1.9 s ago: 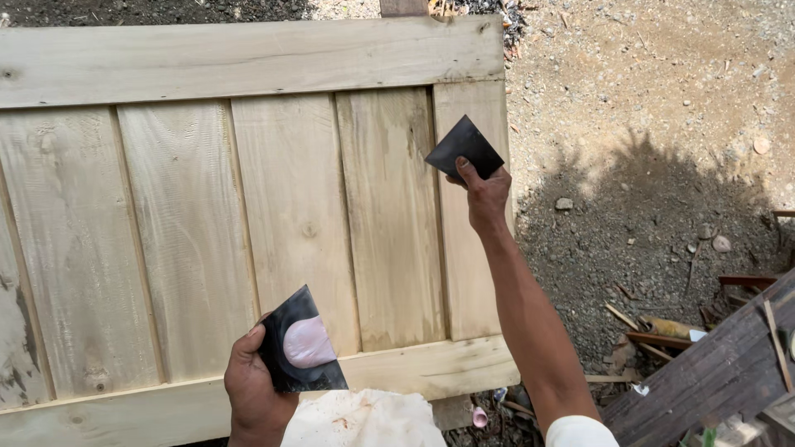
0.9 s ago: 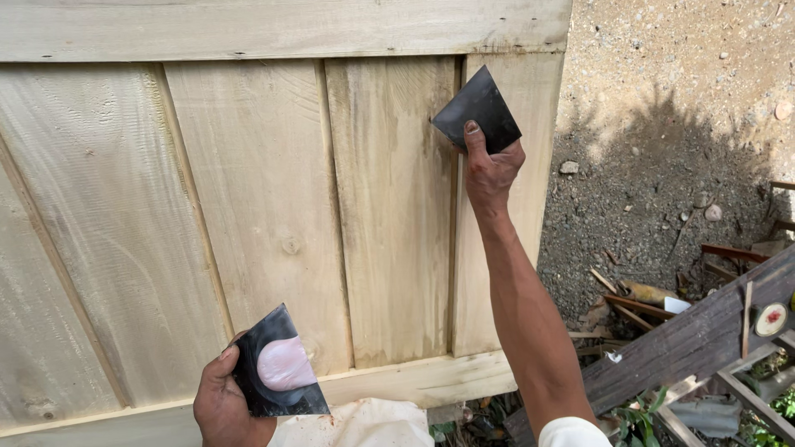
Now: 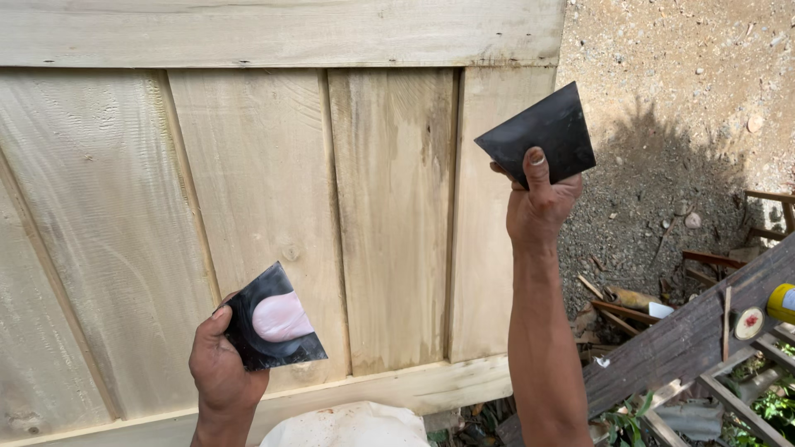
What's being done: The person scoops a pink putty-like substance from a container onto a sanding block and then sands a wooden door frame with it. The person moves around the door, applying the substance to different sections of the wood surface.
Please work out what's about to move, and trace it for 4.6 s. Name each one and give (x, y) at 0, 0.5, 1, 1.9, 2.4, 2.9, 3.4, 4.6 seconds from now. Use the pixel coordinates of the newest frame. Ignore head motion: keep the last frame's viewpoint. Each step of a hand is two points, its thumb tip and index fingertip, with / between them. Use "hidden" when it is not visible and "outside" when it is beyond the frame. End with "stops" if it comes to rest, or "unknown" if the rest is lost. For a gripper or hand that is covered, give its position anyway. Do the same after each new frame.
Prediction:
dark metal scraper plate with a blob of pink putty: (271, 322) (329, 183) (362, 136) (243, 126) (259, 196) (258, 196) (314, 185) (260, 149)
plain dark grey metal putty scraper: (542, 138) (419, 234) (400, 166) (415, 87) (412, 103) (410, 170) (399, 216) (411, 94)
left hand: (220, 310)/(255, 291) (291, 166)/(324, 163) (332, 122)/(362, 124) (183, 121)/(222, 105) (212, 191)/(243, 176) (212, 193)/(242, 176) (275, 175)/(300, 168) (217, 141)/(238, 142)
right hand: (532, 156)/(531, 141) (429, 260)/(406, 231) (399, 192)/(377, 169) (422, 104)/(396, 83) (424, 135)/(392, 98) (419, 198)/(391, 165) (416, 243)/(391, 210) (412, 114)/(389, 88)

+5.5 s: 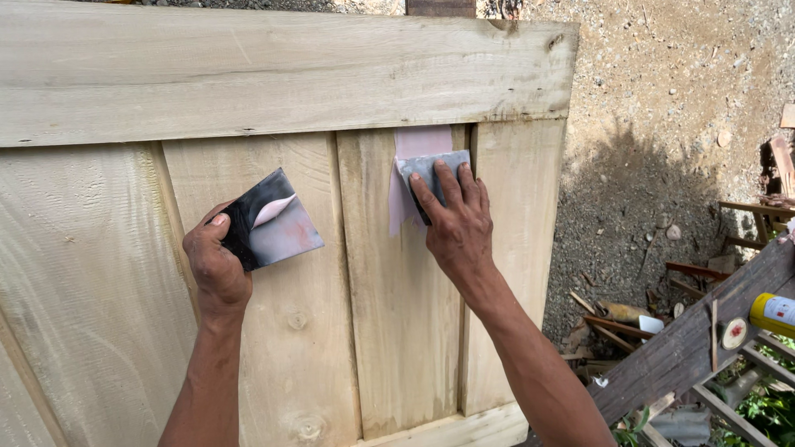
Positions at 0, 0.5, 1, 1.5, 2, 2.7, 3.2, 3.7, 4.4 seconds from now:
dark metal scraper plate with a blob of pink putty: (268, 222) (268, 225) (271, 222) (267, 219) (271, 219) (272, 218) (279, 258) (400, 418) (387, 441)
plain dark grey metal putty scraper: (435, 183) (430, 246) (431, 267) (411, 154) (412, 226) (418, 339) (424, 408) (490, 440) (461, 432)
left hand: (229, 218)/(235, 225) (228, 219)/(234, 230) (230, 222)/(235, 227) (222, 223)/(230, 229) (232, 224)/(232, 223) (231, 224)/(232, 218) (230, 255)/(248, 247) (369, 406)/(386, 386) (343, 428)/(365, 399)
right hand: (438, 207)/(413, 179) (439, 269)/(410, 245) (442, 289)/(413, 266) (418, 170)/(388, 147) (420, 244)/(390, 223) (427, 363)/(400, 340) (429, 431)/(401, 409) outside/(512, 435) outside/(456, 429)

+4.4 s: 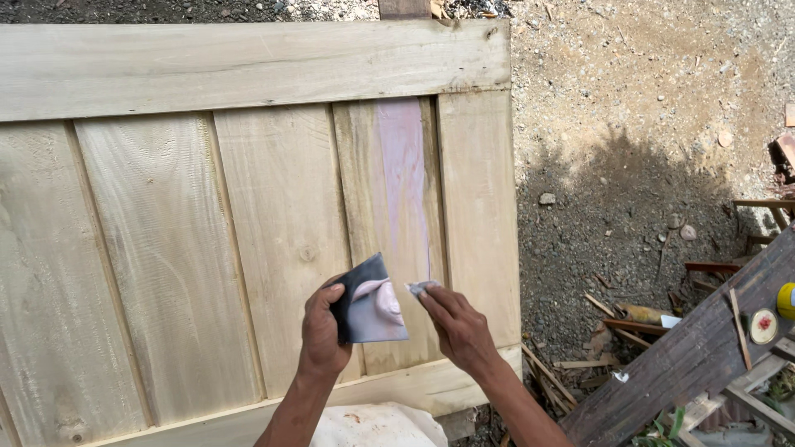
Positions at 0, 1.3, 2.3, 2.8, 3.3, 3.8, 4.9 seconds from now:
dark metal scraper plate with a blob of pink putty: (370, 303) (369, 197) (261, 182) stops
plain dark grey metal putty scraper: (427, 296) (398, 256) (400, 103) (401, 104) (401, 129) (403, 159) (410, 262)
left hand: (336, 287)/(354, 273) (351, 172)/(371, 178) (232, 166)/(248, 160) stops
right hand: (432, 311)/(422, 290) (414, 287)/(384, 269) (404, 115)/(390, 98) (407, 118)/(392, 97) (408, 144)/(393, 121) (411, 178)/(394, 152) (419, 283)/(402, 256)

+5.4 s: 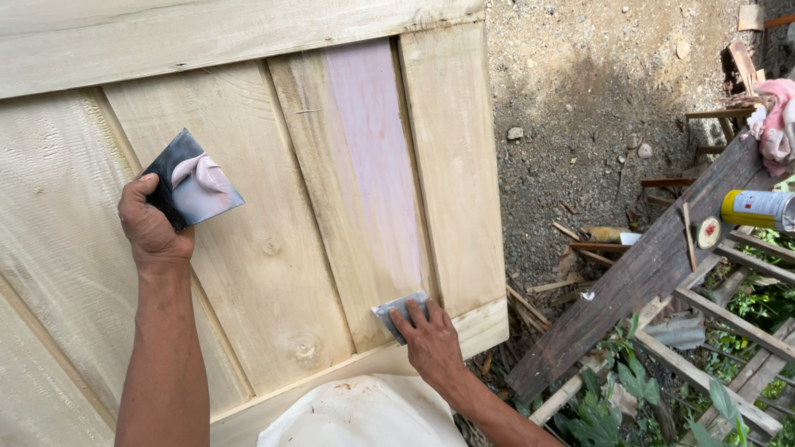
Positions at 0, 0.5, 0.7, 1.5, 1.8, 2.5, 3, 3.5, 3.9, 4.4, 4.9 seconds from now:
dark metal scraper plate with a blob of pink putty: (191, 181) (325, 271) (372, 295) (364, 341) (298, 344) (257, 343) (215, 353) (256, 349) (345, 356) (279, 434) outside
plain dark grey metal putty scraper: (404, 314) (425, 312) (446, 325) (410, 387) (404, 318) (404, 344) (296, 100) (317, 282) (405, 421) outside outside
left hand: (146, 177)/(164, 161) (291, 265)/(306, 253) (339, 286)/(355, 274) (335, 327)/(353, 315) (259, 340)/(277, 321) (218, 347)/(237, 325) (170, 358)/(190, 334) (216, 351)/(235, 330) (306, 354)/(320, 336) outside/(253, 418) outside
right hand: (415, 331)/(394, 309) (432, 337)/(433, 319) (445, 341)/(443, 330) (413, 397)/(409, 389) (422, 333)/(400, 313) (414, 358)/(397, 338) (313, 117)/(301, 96) (324, 292)/(313, 273) (400, 438)/(406, 408) outside/(378, 442) outside/(478, 436)

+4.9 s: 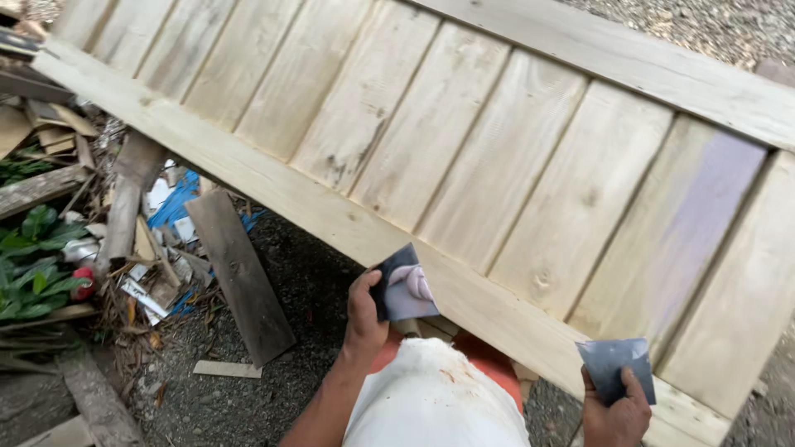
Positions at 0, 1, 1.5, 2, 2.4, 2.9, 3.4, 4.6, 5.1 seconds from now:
dark metal scraper plate with a blob of pink putty: (402, 284) (229, 363) (51, 290) outside (47, 256) (83, 259) (74, 250) (41, 241) outside
plain dark grey metal putty scraper: (616, 369) (273, 212) (39, 280) (53, 241) (85, 139) (98, 147) (156, 173) (53, 137) (26, 129)
left hand: (374, 274)/(389, 267) (205, 387)/(213, 366) (20, 295)/(54, 282) outside (28, 273)/(39, 261) (68, 276)/(77, 267) (54, 266)/(69, 260) (16, 255)/(29, 247) outside
right hand: (630, 369)/(632, 355) (272, 212)/(269, 205) (73, 299)/(31, 301) (63, 240)/(42, 243) (81, 132)/(82, 142) (97, 140)/(98, 151) (166, 178)/(153, 182) (61, 139)/(51, 134) (24, 142)/(20, 128)

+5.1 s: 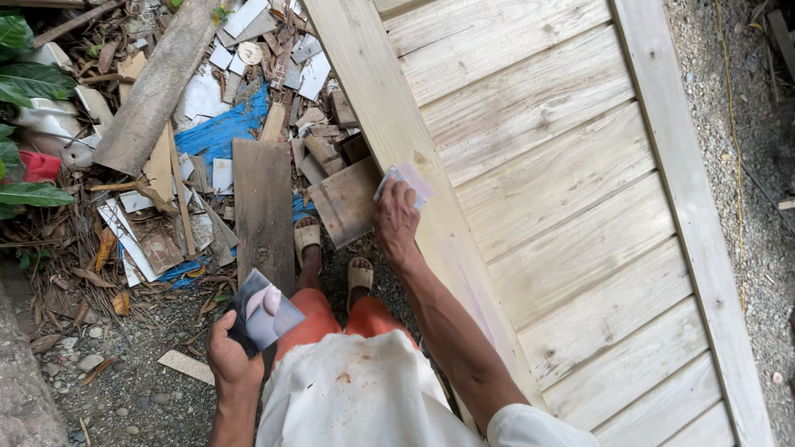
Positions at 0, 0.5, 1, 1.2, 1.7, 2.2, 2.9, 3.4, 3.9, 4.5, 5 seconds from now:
dark metal scraper plate with a blob of pink putty: (263, 312) (251, 272) (257, 284) (292, 272) (355, 231) (279, 84) outside (58, 39) (45, 16) outside outside
plain dark grey metal putty scraper: (404, 187) (421, 180) (388, 170) (413, 249) (412, 261) (342, 110) outside outside outside outside outside
left hand: (228, 313)/(245, 295) (216, 266)/(236, 252) (225, 276)/(242, 259) (268, 262)/(282, 245) (324, 211)/(336, 207) (264, 45)/(284, 63) outside outside/(16, 17) (15, 15)/outside outside outside
right hand: (388, 194)/(395, 176) (417, 175)/(432, 171) (386, 189)/(390, 159) (411, 257)/(412, 234) (405, 271)/(418, 246) (328, 137)/(328, 93) outside outside outside outside outside

